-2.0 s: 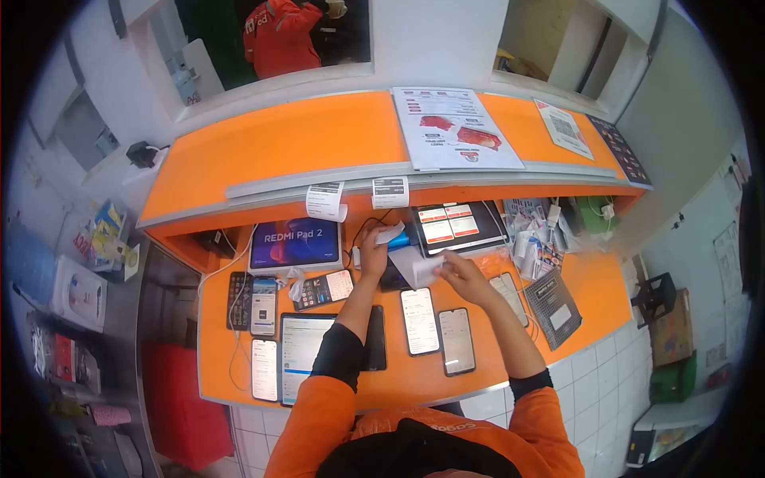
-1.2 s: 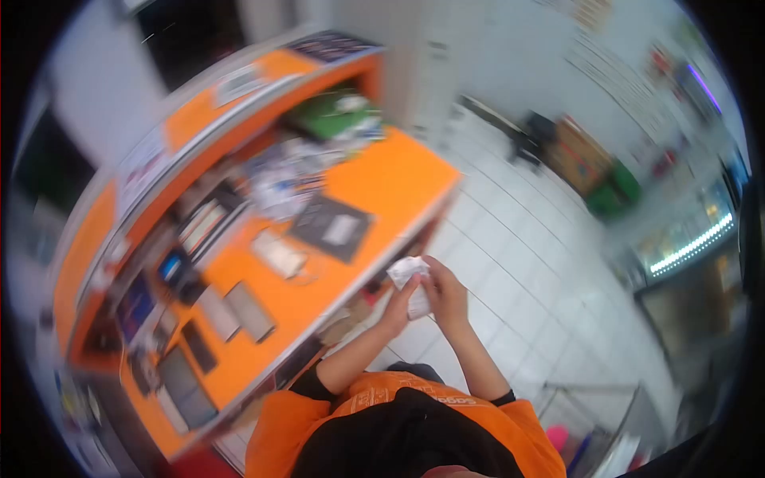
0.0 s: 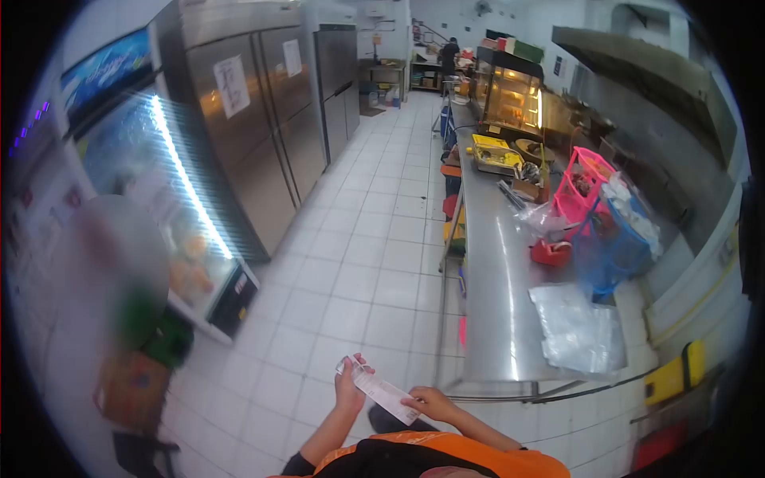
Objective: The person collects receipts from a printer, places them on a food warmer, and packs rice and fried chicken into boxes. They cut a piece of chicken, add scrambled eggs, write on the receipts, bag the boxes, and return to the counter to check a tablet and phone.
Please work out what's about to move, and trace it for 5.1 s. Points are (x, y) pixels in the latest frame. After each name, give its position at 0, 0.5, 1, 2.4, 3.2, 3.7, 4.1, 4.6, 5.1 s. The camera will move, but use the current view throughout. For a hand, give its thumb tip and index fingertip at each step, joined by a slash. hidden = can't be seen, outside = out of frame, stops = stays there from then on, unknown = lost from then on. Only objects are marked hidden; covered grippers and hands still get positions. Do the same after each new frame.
white receipt with QR code: (350, 366) (286, 236) (392, 138) (479, 51) (477, 52) (476, 52) (478, 52) stops
white delivery receipt: (387, 397) (317, 253) (396, 160) (484, 54) stops
left hand: (347, 354)/(356, 348) (291, 222)/(283, 222) (394, 128)/(396, 128) (485, 48)/(484, 44) stops
right hand: (404, 395)/(407, 395) (337, 239)/(343, 247) (398, 160)/(397, 167) (488, 51)/(485, 44) stops

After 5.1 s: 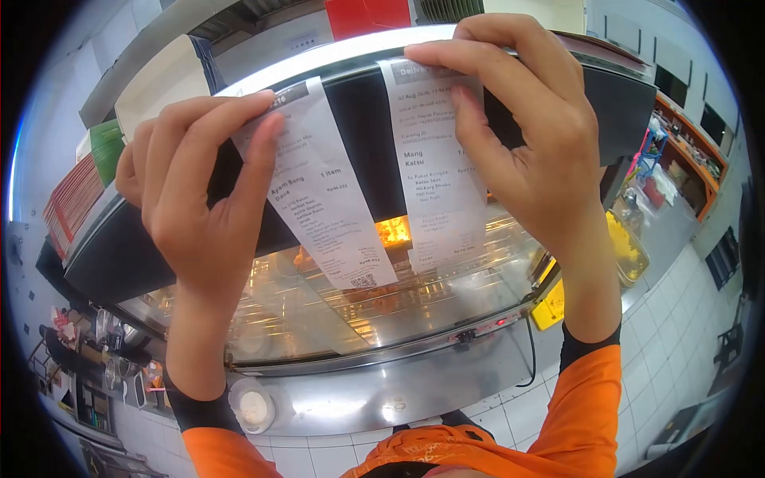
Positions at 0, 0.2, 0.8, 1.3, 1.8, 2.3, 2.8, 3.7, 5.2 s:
white receipt with QR code: (323, 191) (319, 187) (340, 226) (352, 203) stops
white delivery receipt: (438, 167) (439, 164) (451, 144) (459, 171) stops
blue and orange takeaway box: (161, 81) (161, 81) (161, 81) (156, 102) (144, 102) (46, 130) (99, 128) (407, 389) (439, 395)
left hand: (272, 121)/(260, 102) (268, 122)/(256, 103) (296, 112)/(248, 57) (148, 156)/(167, 131) (115, 141)/(122, 142) (36, 209)/(38, 195) (43, 163)/(45, 153) (418, 377)/(406, 353) (680, 254)/(706, 156)
right hand: (467, 88)/(442, 50) (470, 89)/(439, 55) (429, 66)/(435, 27) unknown

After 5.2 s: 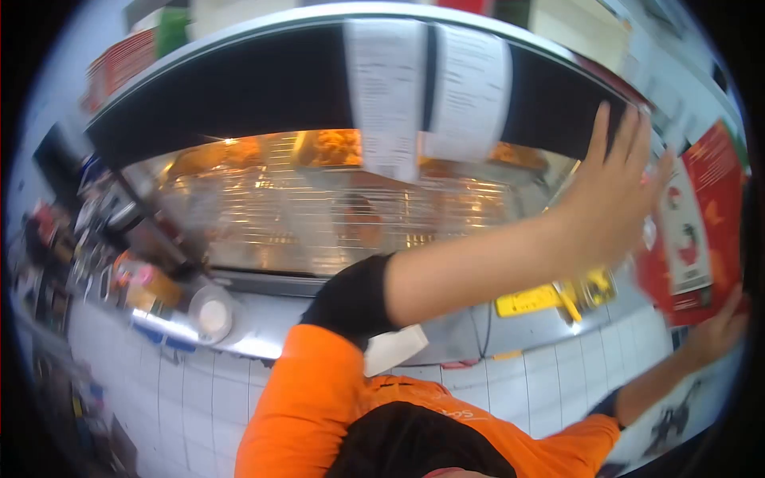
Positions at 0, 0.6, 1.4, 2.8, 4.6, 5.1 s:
blue and orange takeaway box: (394, 348) (394, 348) (393, 324) (350, 332) stops
red takeaway box: (693, 227) (292, 326) (272, 323) stops
rice cooker lid: (123, 219) (123, 219) (123, 219) (123, 219) hidden (118, 125)
left hand: (636, 232)/(663, 151) (253, 309)/(257, 291) (378, 334)/(372, 312) (259, 473)/(255, 473) unknown

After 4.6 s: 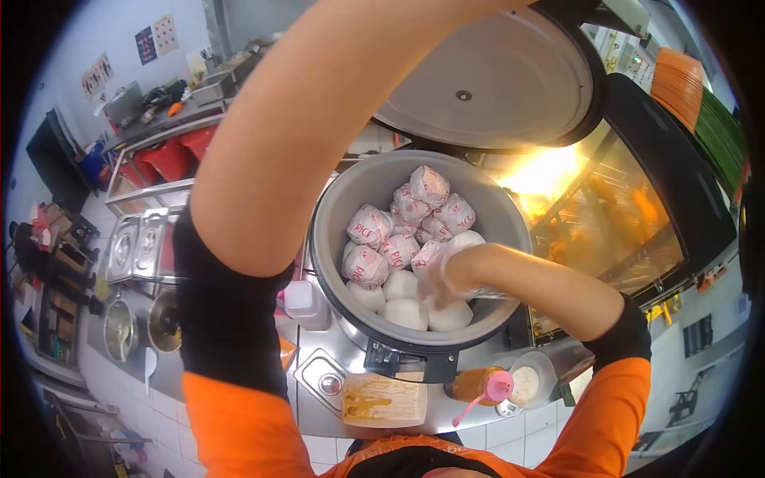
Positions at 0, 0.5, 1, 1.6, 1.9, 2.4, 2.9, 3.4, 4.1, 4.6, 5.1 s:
rice cooker lid: hidden (544, 97) (472, 69) (501, 233) (473, 251) (473, 251) (473, 251) (473, 251) (473, 251) hidden hidden
white rice ball: (449, 313) (455, 313) (400, 308) (613, 379) (579, 370) (585, 364) stops
white rice ball: (405, 315) (405, 315) (423, 302) (635, 379) (587, 379) (640, 351) (610, 347) stops
sliding glass warmer door: (625, 283) (625, 283) (625, 283) (625, 283) (625, 283) (630, 279) (634, 290) (638, 277) (654, 283) (667, 288) (663, 292)
fried chicken piece: hidden hidden hidden hidden hidden (644, 250) (644, 250) (643, 264) (664, 318) (674, 339) (667, 304)

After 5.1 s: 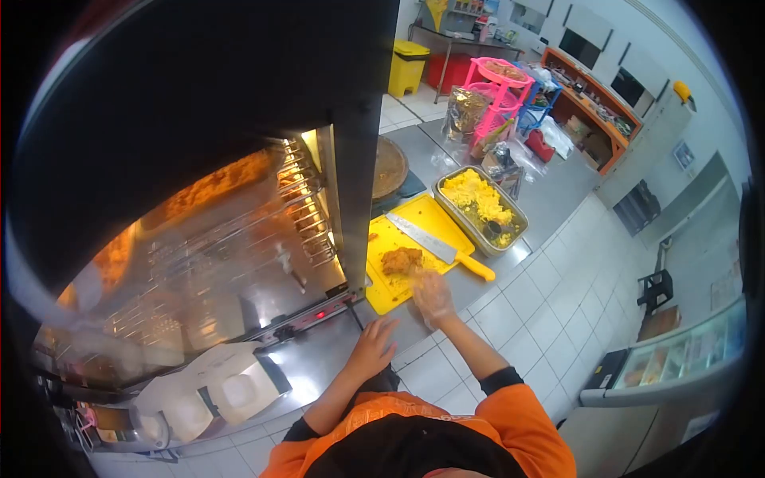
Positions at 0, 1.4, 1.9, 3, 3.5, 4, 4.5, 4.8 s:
yellow-handled knife: (442, 249) (436, 297) (446, 291) (446, 284) (447, 274) (450, 259) (466, 253) (448, 271)
fried chicken piece: (402, 262) (402, 262) (402, 262) (402, 262) (402, 262) (402, 262) (416, 252) (412, 265)
left hand: (395, 344)/(398, 324) (429, 233)/(427, 220) (438, 229)/(437, 220) (441, 227)/(440, 222) (444, 212)/(435, 221) (436, 203)/(427, 211) (417, 234)/(412, 224) (419, 266)/(411, 251)
right hand: (411, 286)/(417, 273) (461, 319)/(466, 313) (471, 313)/(476, 306) (466, 300)/(472, 296) (465, 291)/(471, 286) (467, 277)/(473, 270) (477, 276)/(483, 281) (463, 286)/(469, 287)

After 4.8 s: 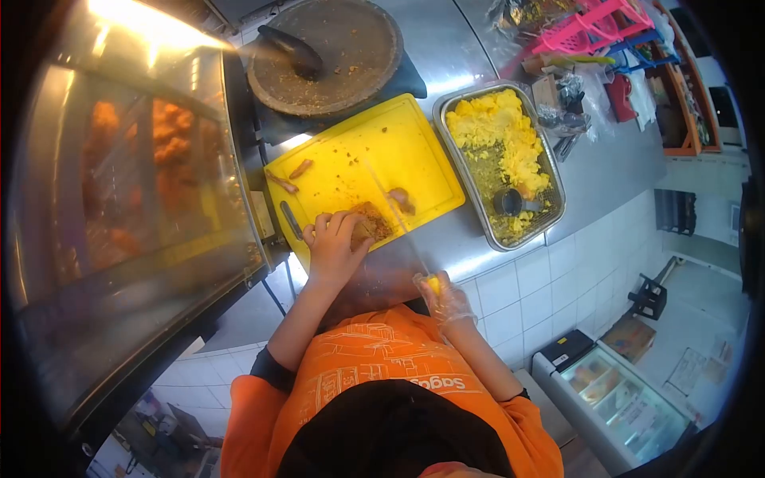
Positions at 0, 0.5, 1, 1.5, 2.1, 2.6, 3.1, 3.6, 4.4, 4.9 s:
yellow-handled knife: (414, 247) (378, 246) (377, 245) (377, 239) (364, 256) (387, 244) (389, 238) (386, 233) (388, 233) (431, 173)
left hand: (368, 240)/(360, 217) (355, 234)/(343, 212) (372, 146)/(370, 139) (383, 144)/(381, 138) (354, 169)/(346, 161) (405, 153)/(398, 141) (407, 143)/(398, 135) (403, 141)/(391, 140) (415, 144)/(401, 147) (348, 279)/(349, 278)
right hand: (425, 279)/(436, 277) (401, 287)/(412, 285) (392, 280)/(406, 276) (396, 280)/(403, 276) (384, 294)/(396, 284) (403, 290)/(415, 280) (405, 279)/(416, 273) (398, 270)/(413, 267) (403, 268)/(414, 262) (431, 223)/(460, 208)

